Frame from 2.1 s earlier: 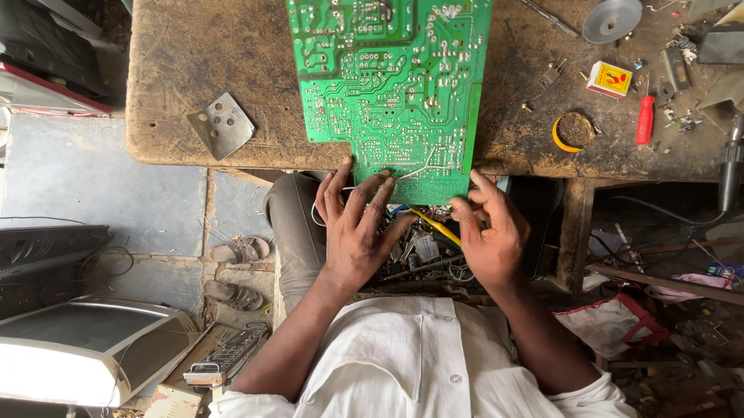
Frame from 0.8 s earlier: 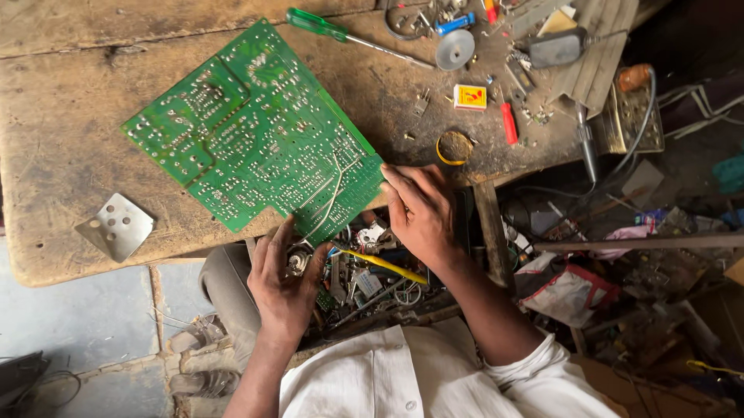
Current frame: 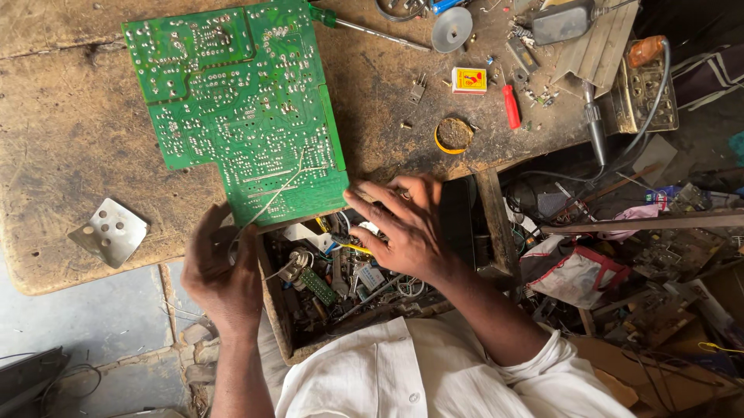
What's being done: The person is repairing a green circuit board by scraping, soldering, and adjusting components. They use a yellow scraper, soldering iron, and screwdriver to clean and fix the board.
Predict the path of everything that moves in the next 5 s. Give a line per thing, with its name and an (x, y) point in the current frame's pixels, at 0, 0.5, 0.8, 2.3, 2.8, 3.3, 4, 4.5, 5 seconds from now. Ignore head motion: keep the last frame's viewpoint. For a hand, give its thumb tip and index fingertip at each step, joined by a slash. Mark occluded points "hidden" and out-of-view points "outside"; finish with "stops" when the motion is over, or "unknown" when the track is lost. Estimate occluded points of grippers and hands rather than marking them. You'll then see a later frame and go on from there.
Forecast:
green circuit board: (244, 107) (242, 111) (246, 128) stops
left hand: (251, 229)/(220, 205) (256, 225)/(235, 211) (293, 237)/(226, 202) (316, 249)/(228, 210) (315, 245)/(234, 209) (315, 239)/(239, 204) (349, 270)/(298, 243) (378, 247)/(381, 239) (367, 233)/(377, 230)
right hand: (352, 231)/(348, 194) (353, 235)/(344, 198) (367, 236)/(359, 201) unknown

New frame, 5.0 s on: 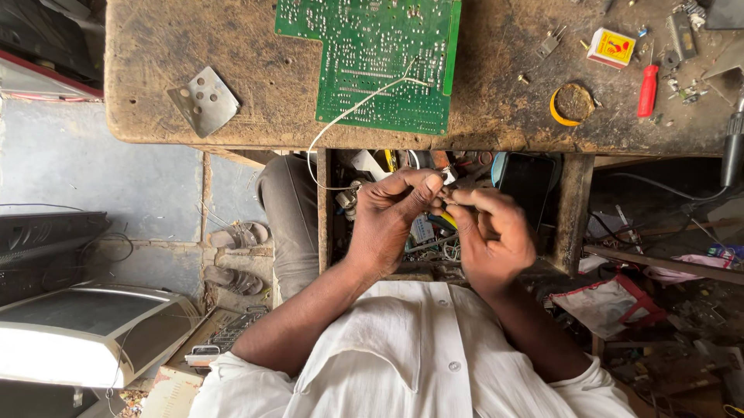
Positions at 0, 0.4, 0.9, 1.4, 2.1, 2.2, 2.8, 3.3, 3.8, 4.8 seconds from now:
round yellow flux tin: (571, 103) (571, 103) (571, 103) (571, 103) (556, 131) (518, 165) (467, 194) (462, 193) stops
left hand: (435, 184)/(444, 185) (442, 197)/(449, 187) (446, 207)/(450, 194) (428, 208)/(432, 196) (431, 202)/(430, 191) (439, 203)/(436, 194) (441, 205)/(440, 191) (436, 201)/(434, 189) (431, 201)/(436, 179) (424, 200)/(434, 180)
right hand: (454, 206)/(474, 194) (453, 213)/(474, 196) (462, 202)/(467, 185) (479, 187)/(501, 164) (522, 152)/(576, 112) (491, 180)/(538, 137) (450, 208)/(482, 170) (447, 207)/(480, 169) stops

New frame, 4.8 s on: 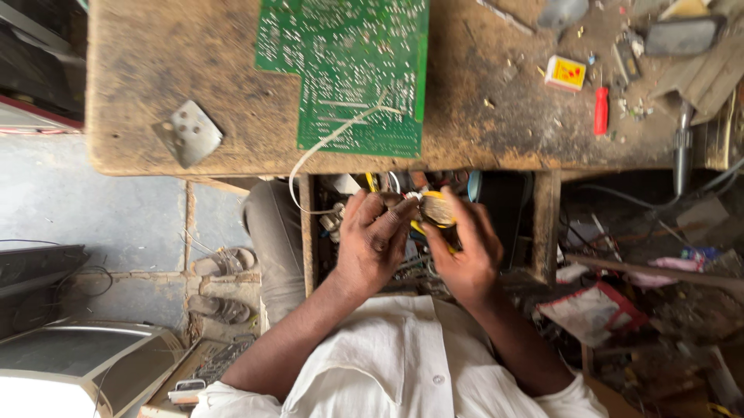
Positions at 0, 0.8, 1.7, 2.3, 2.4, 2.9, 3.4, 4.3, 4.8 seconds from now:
round yellow flux tin: (438, 209) (492, 101) stops
soldering iron: (682, 142) (682, 142) hidden hidden hidden hidden hidden outside (596, 180)
small electronic component with wire leads: hidden (395, 34) (416, 83) (418, 97) (418, 99) (418, 97) (424, 96) (436, 93) (439, 92)
left hand: (405, 218)/(414, 199) (383, 35)/(393, 38) (405, 90)/(421, 80) (412, 105)/(418, 94) (412, 107)/(418, 96) (414, 105)/(417, 93) (394, 103)/(399, 93) (428, 97)/(436, 89) (431, 99)/(437, 89)
right hand: (428, 218)/(453, 185) (502, 101)/(537, 72) (516, 112)/(549, 89) (513, 112)/(540, 90) (512, 111)/(540, 89) (515, 107)/(543, 89) (598, 130)/(643, 118) outside (642, 191)/(641, 191)

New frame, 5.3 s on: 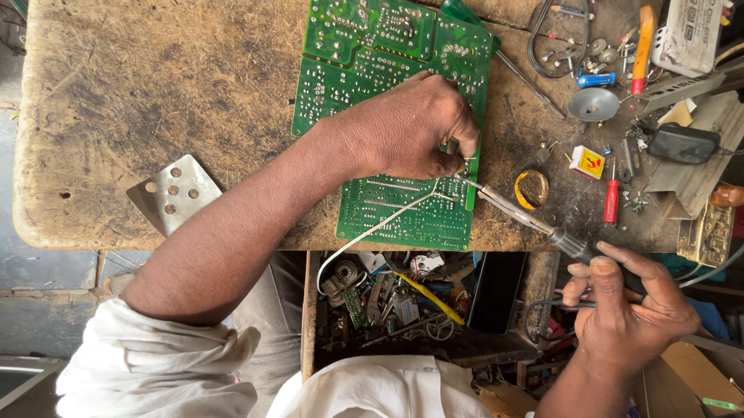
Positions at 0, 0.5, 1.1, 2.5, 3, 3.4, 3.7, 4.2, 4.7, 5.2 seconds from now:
soldering iron: (566, 242) (562, 246) (550, 257) (536, 264) (530, 265) (523, 265) (523, 265) (526, 263) (528, 262) (547, 262)
right hand: (599, 256)/(599, 255) (591, 259)/(602, 255) (576, 271)/(593, 267) (556, 280)/(575, 273) (551, 282)/(569, 272) (534, 288)/(561, 275) (534, 289)/(560, 278) (540, 282)/(560, 271) (545, 283)/(560, 270) (573, 283)/(575, 274)

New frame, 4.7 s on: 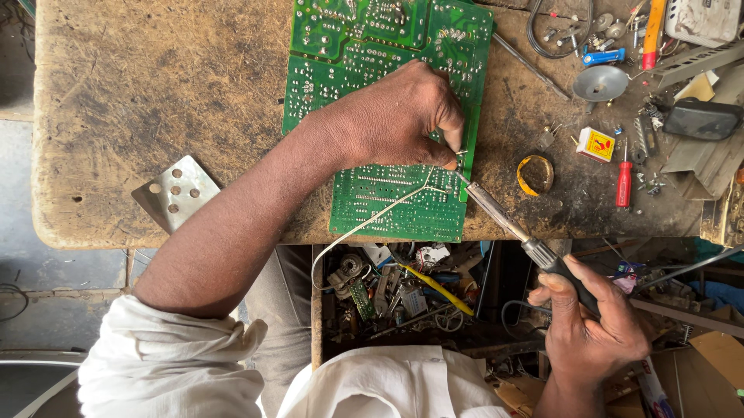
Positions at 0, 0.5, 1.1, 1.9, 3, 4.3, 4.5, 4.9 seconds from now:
soldering iron: (537, 251) (557, 250) (558, 251) (569, 251) (582, 254) stops
left hand: (453, 165)/(456, 151) (454, 165)/(456, 151) (453, 163)/(457, 149) (457, 163)/(466, 152) (435, 185)/(451, 190) (444, 192)/(444, 196) stops
right hand: (556, 272)/(571, 258) (584, 271)/(587, 261) (587, 274)/(587, 268) (597, 273)/(596, 268) (612, 279)/(611, 273) stops

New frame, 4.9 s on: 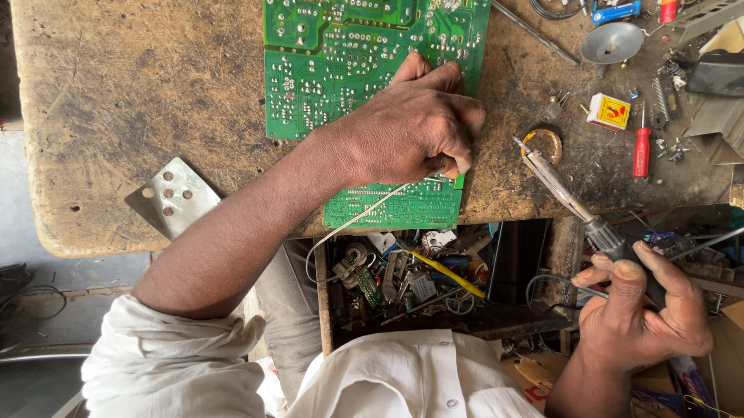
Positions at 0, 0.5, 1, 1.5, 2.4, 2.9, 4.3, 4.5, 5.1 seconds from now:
soldering iron: (600, 231) (588, 230) (567, 233) (565, 231) (576, 217) (576, 217) (572, 222) (568, 225) (558, 230)
right hand: (634, 257)/(634, 250) (625, 255)/(626, 246) (600, 245)/(600, 242) (600, 245)/(600, 242) (604, 228)/(619, 212) (610, 228)/(616, 214) (599, 235)/(614, 215) (588, 239)/(609, 220) (579, 249)/(595, 230)

